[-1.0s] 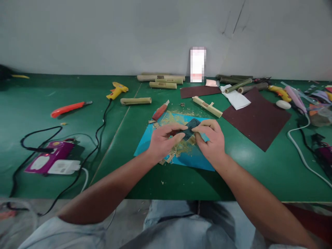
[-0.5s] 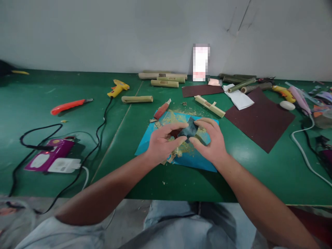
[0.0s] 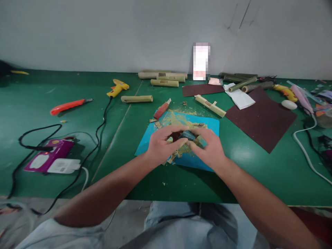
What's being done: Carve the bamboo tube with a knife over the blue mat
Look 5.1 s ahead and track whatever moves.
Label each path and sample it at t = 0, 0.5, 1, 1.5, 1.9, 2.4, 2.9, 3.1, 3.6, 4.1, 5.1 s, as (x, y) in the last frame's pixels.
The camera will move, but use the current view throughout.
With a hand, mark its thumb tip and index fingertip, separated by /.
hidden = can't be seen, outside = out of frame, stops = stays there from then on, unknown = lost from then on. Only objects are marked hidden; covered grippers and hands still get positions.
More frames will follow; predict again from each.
folded dark sandpaper piece: (186, 136) (190, 138) (189, 139) (189, 139) (189, 140) (189, 143) (187, 142) (185, 147) (184, 147) (183, 140) (184, 133)
left hand: (186, 139)/(187, 129) (187, 133)/(185, 136) (186, 135)/(182, 138) (185, 137)/(182, 139) (186, 138)/(181, 141) (187, 141)/(180, 147) (186, 138)/(178, 146) (186, 140)/(175, 147) (184, 138)/(177, 147) (180, 134)/(172, 145) (179, 129)/(181, 123)
right hand: (188, 141)/(187, 133) (191, 135)/(189, 138) (190, 135)/(189, 140) (190, 135)/(196, 143) (190, 136)/(192, 138) (190, 137)/(198, 144) (188, 139)/(190, 144) (187, 142)/(190, 147) (187, 145)/(190, 151) (188, 140)/(190, 148) (192, 137)/(196, 143)

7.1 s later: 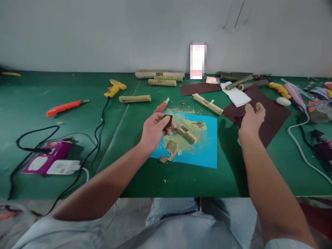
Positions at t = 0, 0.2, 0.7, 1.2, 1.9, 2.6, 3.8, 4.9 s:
folded dark sandpaper piece: (168, 121) (167, 120) (165, 118) (171, 122) (172, 125) (168, 124) (173, 125) (180, 125)
small brown sandpaper scrap: (239, 120) (238, 119) (238, 113) stops
green bamboo tube with rectangular slot: (184, 131) (184, 131) (185, 131) (185, 131) (186, 131) (186, 131) (185, 132) (189, 124)
left hand: (169, 117)/(168, 121) (169, 116)/(166, 118) (169, 119)/(168, 117) (173, 121)/(175, 121) (177, 125)/(178, 121) (174, 122)/(177, 123) (174, 123)/(178, 121) (178, 125)/(179, 120)
right hand: (247, 105)/(254, 102) (225, 110)/(227, 105) (187, 140)/(191, 135) (192, 137)/(193, 139) (191, 137)/(193, 139) (191, 137)/(193, 139) (190, 136)/(193, 140) (187, 135)/(188, 129)

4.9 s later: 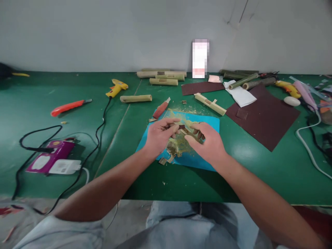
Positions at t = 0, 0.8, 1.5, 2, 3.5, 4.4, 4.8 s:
folded dark sandpaper piece: (180, 126) (182, 134) (180, 126) (185, 132) (186, 131) (184, 135) (167, 122)
left hand: (178, 125)/(180, 120) (185, 137)/(187, 130) (178, 125)/(179, 127) (184, 133)/(186, 129) (185, 134)/(183, 140) (187, 136)/(187, 138) (172, 120)/(176, 118)
right hand: (187, 137)/(189, 130) (191, 134)/(193, 137) (191, 134)/(192, 129) (191, 135)/(192, 134) (190, 135)/(192, 140) (190, 138)/(196, 144) (193, 141)/(196, 141)

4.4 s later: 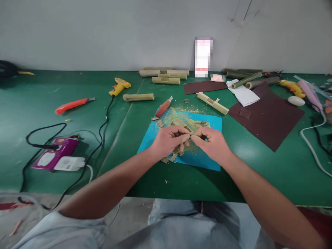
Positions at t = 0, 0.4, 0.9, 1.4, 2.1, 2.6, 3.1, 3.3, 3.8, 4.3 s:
folded dark sandpaper piece: (187, 134) (169, 121) (175, 122) (175, 122) (175, 122) (176, 125) (177, 126) (180, 128) (177, 123) (177, 123)
green bamboo tube with rectangular slot: (190, 124) (188, 130) stops
left hand: (190, 135)/(189, 137) (174, 119)/(178, 117) (179, 122)/(181, 118) (180, 123)/(182, 118) (181, 123)/(182, 125) (182, 123)/(184, 124) (182, 123)/(185, 121) (183, 125)/(186, 123) (180, 121)/(184, 118) (180, 121)/(185, 119)

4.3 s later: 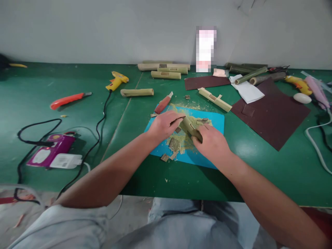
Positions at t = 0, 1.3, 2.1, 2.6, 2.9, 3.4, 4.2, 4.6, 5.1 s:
folded dark sandpaper piece: (177, 120) (182, 125) (187, 127) (189, 130) (188, 128) (186, 125) (189, 124) (190, 129) (189, 128)
green bamboo tube with rectangular slot: (191, 129) (194, 133) (202, 128) (200, 132) (201, 135) (201, 135) (198, 131) (198, 134) (196, 134)
blue mat: (186, 137) (185, 137) (197, 136) stops
left hand: (181, 119)/(186, 116) (186, 125)/(190, 121) (191, 127)/(195, 122) (192, 129)/(197, 125) (191, 128)/(195, 123) (188, 125)/(192, 120) (189, 123)/(193, 118) (191, 126)/(195, 123) (190, 127)/(193, 124)
right hand: (196, 136)/(196, 136) (221, 125)/(219, 117) (204, 132)/(210, 131) (200, 139)/(204, 137) (211, 117)/(217, 114) (202, 130)/(207, 124) (201, 136)/(203, 136) (201, 139)/(204, 138) (200, 141)/(202, 137)

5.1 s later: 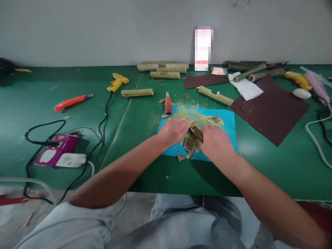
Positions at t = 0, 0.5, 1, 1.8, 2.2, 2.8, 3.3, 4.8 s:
folded dark sandpaper piece: (189, 126) (185, 120) (186, 120) (195, 131) (192, 126) (187, 120) (187, 120) (196, 130)
green bamboo tube with rectangular slot: (196, 131) (195, 129) stops
left hand: (189, 124)/(193, 121) (190, 124)/(192, 122) (190, 124)/(193, 122) (194, 128)/(197, 127) unknown

